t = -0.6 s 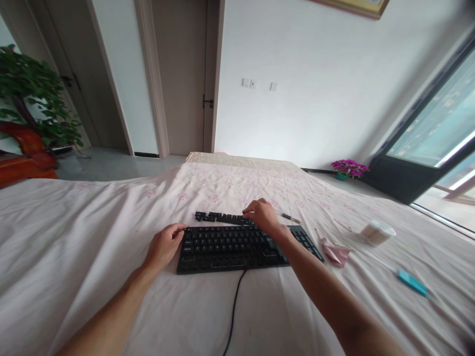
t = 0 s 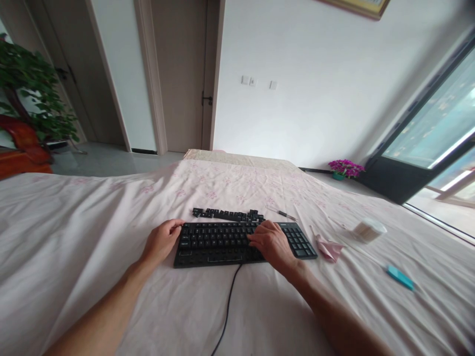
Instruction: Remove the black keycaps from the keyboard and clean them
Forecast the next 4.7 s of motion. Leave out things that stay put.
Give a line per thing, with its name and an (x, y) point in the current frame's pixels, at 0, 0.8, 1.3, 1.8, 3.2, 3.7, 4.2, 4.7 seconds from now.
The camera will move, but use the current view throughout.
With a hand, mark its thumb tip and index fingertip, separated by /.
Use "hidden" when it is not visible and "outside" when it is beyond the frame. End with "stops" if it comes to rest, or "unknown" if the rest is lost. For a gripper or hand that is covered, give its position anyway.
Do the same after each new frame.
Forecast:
small black keycap: hidden hidden hidden hidden (249, 209) (259, 236) (257, 242) (257, 242)
right hand: (250, 243)/(248, 241) (257, 247)/(246, 239) (265, 253)/(247, 240) (264, 223)/(256, 219) (249, 206)/(250, 207) (261, 239)/(257, 236) (258, 245)/(256, 242) (259, 244)/(257, 242)

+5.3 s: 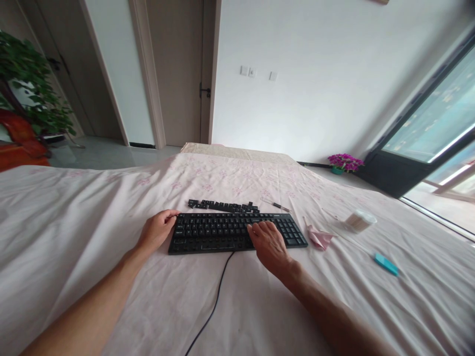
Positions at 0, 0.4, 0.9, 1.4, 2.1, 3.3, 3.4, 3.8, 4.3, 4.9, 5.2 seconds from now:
large black Enter keycap: (249, 205) (249, 205) (249, 205) (251, 203) (251, 203) (256, 229) (254, 229) (254, 229) (258, 229) stops
right hand: (258, 236)/(247, 230) (256, 237)/(246, 234) (254, 199)/(252, 199) (251, 202)/(250, 201) (252, 203)/(252, 200) (257, 230)/(254, 230) (256, 230)/(255, 234) (256, 229)/(257, 237) (269, 242)/(250, 229) (267, 235)/(253, 227) (259, 233)/(254, 228)

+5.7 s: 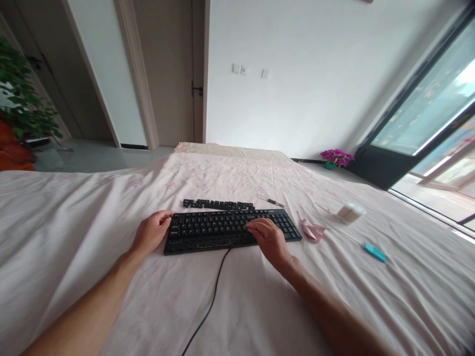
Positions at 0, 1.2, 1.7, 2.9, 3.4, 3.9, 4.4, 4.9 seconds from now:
large black Enter keycap: (248, 227) (216, 243) stops
left hand: (170, 218)/(175, 213) (214, 245)/(217, 240) (213, 246)/(219, 242) (210, 244)/(215, 241) (215, 243)/(213, 239) (212, 247)/(211, 229) (209, 247)/(208, 228) (213, 250)/(213, 226)
right hand: (252, 228)/(246, 227) (222, 240)/(220, 252) (221, 246)/(216, 250) (218, 247)/(220, 244) (218, 247)/(219, 241) (220, 247)/(219, 243) (220, 248)/(219, 245) (219, 247)/(218, 247)

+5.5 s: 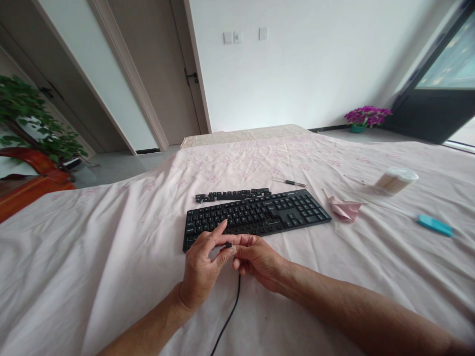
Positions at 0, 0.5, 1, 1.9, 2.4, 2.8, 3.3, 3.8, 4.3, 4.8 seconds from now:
large black Enter keycap: (228, 245) (229, 244) (232, 235) (229, 239) (231, 242) (269, 211) stops
left hand: (230, 247)/(226, 220) (230, 247)/(231, 225) (229, 238)/(226, 230) (226, 237)/(225, 219) (230, 240)/(226, 219) (192, 214)/(188, 202) (184, 214)/(182, 205) (186, 216)/(187, 208) stops
right hand: (229, 248)/(221, 244) (228, 248)/(228, 249) (240, 232)/(235, 232) (230, 241)/(222, 232) (231, 245)/(220, 237) (270, 209)/(265, 207) (268, 215)/(263, 212) (267, 216)/(265, 216) (279, 220)/(262, 214) (278, 220)/(263, 211)

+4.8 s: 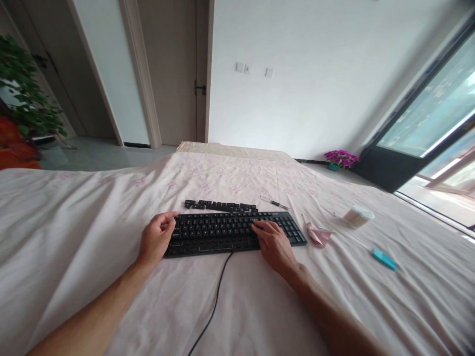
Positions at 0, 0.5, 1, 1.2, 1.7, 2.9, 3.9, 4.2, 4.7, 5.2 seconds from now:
long black keycap: hidden hidden hidden hidden hidden (187, 205) (187, 205) (187, 205) (189, 204) (183, 219)
left hand: (175, 221)/(177, 213) (175, 220)/(178, 213) (176, 221)/(178, 216) (175, 220)/(179, 216) (175, 221)/(178, 215) (174, 221)/(178, 211) (171, 222)/(177, 214) (165, 224)/(170, 216) (164, 221)/(169, 214) (163, 224)/(162, 206)
right hand: (262, 236)/(250, 226) (256, 231)/(251, 227) (257, 231)/(253, 229) (256, 231)/(251, 230) (258, 235)/(252, 233) (283, 222)/(286, 211) (237, 215)/(230, 212) (197, 195)/(195, 196) (192, 199)/(192, 200) (185, 215)/(183, 216)

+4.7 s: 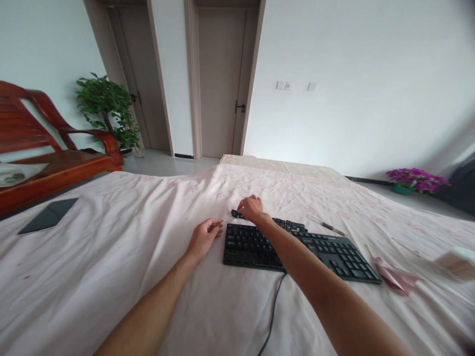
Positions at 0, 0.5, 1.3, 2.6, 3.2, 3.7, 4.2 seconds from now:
long black keycap: (238, 214) (238, 228) (235, 241) (231, 249) stops
left hand: (221, 226)/(223, 221) (224, 229)/(221, 213) (233, 234)/(231, 237) (226, 252)/(233, 244) (229, 251)/(232, 249) (230, 251)/(235, 249) (230, 251)/(232, 253)
right hand: (240, 210)/(239, 211) (239, 224)/(237, 225) (241, 239)/(238, 244) (240, 251)/(235, 250) (240, 253)/(235, 251) (239, 252)/(235, 254) (243, 256)/(237, 257)

